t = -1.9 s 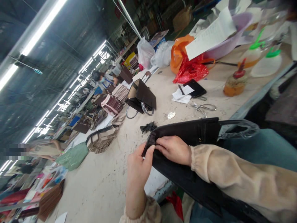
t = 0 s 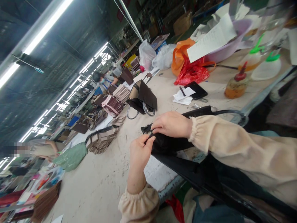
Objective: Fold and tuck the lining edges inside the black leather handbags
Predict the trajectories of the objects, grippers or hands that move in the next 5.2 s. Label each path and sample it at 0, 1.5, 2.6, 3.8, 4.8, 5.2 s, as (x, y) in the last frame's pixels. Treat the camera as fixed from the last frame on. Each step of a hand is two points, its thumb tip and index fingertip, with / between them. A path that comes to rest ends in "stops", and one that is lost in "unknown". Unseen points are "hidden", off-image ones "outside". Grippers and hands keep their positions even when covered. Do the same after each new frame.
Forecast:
black leather handbag: (188, 152) (189, 158) (190, 159) (186, 152) stops
left hand: (153, 138)/(150, 147) (156, 139)/(155, 143) (152, 137)/(153, 143) (154, 136)/(153, 145) (154, 140)/(154, 146) (154, 147)/(154, 143)
right hand: (154, 130)/(153, 131) (161, 141)/(162, 143) (159, 141)/(160, 142) (155, 133)/(152, 130) (155, 138)/(150, 134) (155, 138)/(149, 132)

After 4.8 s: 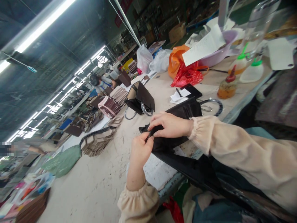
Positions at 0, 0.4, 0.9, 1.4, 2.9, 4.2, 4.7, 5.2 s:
black leather handbag: (183, 147) (184, 147) (188, 154) (174, 142) (180, 155) (178, 157) (180, 158) (182, 158)
left hand: (153, 137)/(154, 143) (153, 144)/(153, 141) (151, 143)/(152, 140) (148, 126)/(150, 122) (147, 137)/(143, 135) (146, 138)/(144, 138) (149, 136)/(145, 131) (150, 135)/(145, 134)
right hand: (154, 135)/(149, 131) (154, 135)/(148, 129) (162, 137)/(152, 134) (158, 116)/(159, 116) (152, 134)/(153, 133) (149, 134)/(150, 136) (152, 133)/(154, 136) (154, 134)/(157, 135)

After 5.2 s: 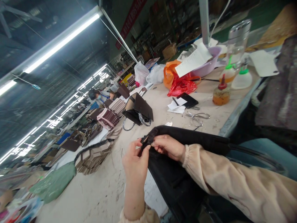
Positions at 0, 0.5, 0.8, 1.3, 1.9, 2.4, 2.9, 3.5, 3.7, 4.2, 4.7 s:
black leather handbag: (184, 172) (183, 172) (183, 171) (188, 173) (188, 166) (186, 160) stops
left hand: (148, 147)/(142, 145) (145, 145)/(146, 146) (145, 144)/(145, 147) (144, 144)/(144, 147) (145, 141)/(145, 145) (146, 138)/(143, 136) (147, 136)/(149, 135) (148, 137)/(149, 136) stops
right hand: (152, 145)/(156, 147) (149, 144)/(153, 145) (148, 143)/(152, 146) (153, 146)/(155, 147) (150, 136)/(149, 132) (150, 133)/(151, 131) (150, 133)/(151, 130) (150, 135)/(151, 131) (150, 135)/(151, 131) (152, 134)/(151, 131) (154, 131)/(151, 130)

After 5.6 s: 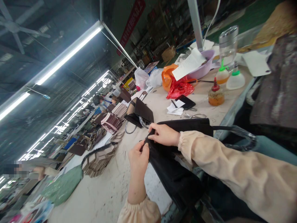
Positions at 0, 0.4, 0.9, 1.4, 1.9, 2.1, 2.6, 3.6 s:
left hand: (147, 144)/(149, 142) (146, 144)/(148, 141) (143, 149)/(146, 146) (147, 144)/(147, 152) (148, 142)/(144, 151) (148, 142)/(142, 149) (149, 139)/(144, 148) (149, 136)/(143, 144)
right hand: (149, 137)/(150, 134) (148, 140)/(150, 134) (150, 140)/(149, 134) (152, 141)/(147, 132) (175, 155)/(166, 152) (182, 164)/(173, 162) (165, 148)/(166, 148) (159, 146)/(162, 149)

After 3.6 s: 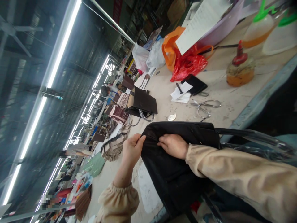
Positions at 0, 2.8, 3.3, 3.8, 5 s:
black leather handbag: (179, 162) hidden hidden (174, 159) (152, 158)

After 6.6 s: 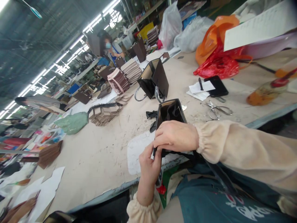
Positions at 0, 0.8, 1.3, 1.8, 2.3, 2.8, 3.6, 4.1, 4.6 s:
right hand: (159, 148)/(159, 148) (162, 137)/(165, 139) (163, 146)/(160, 147) (160, 146)/(163, 148) (162, 147)/(162, 147) (160, 147)/(164, 147) (157, 143)/(160, 142) (164, 138)/(165, 135) (160, 133)/(164, 133)

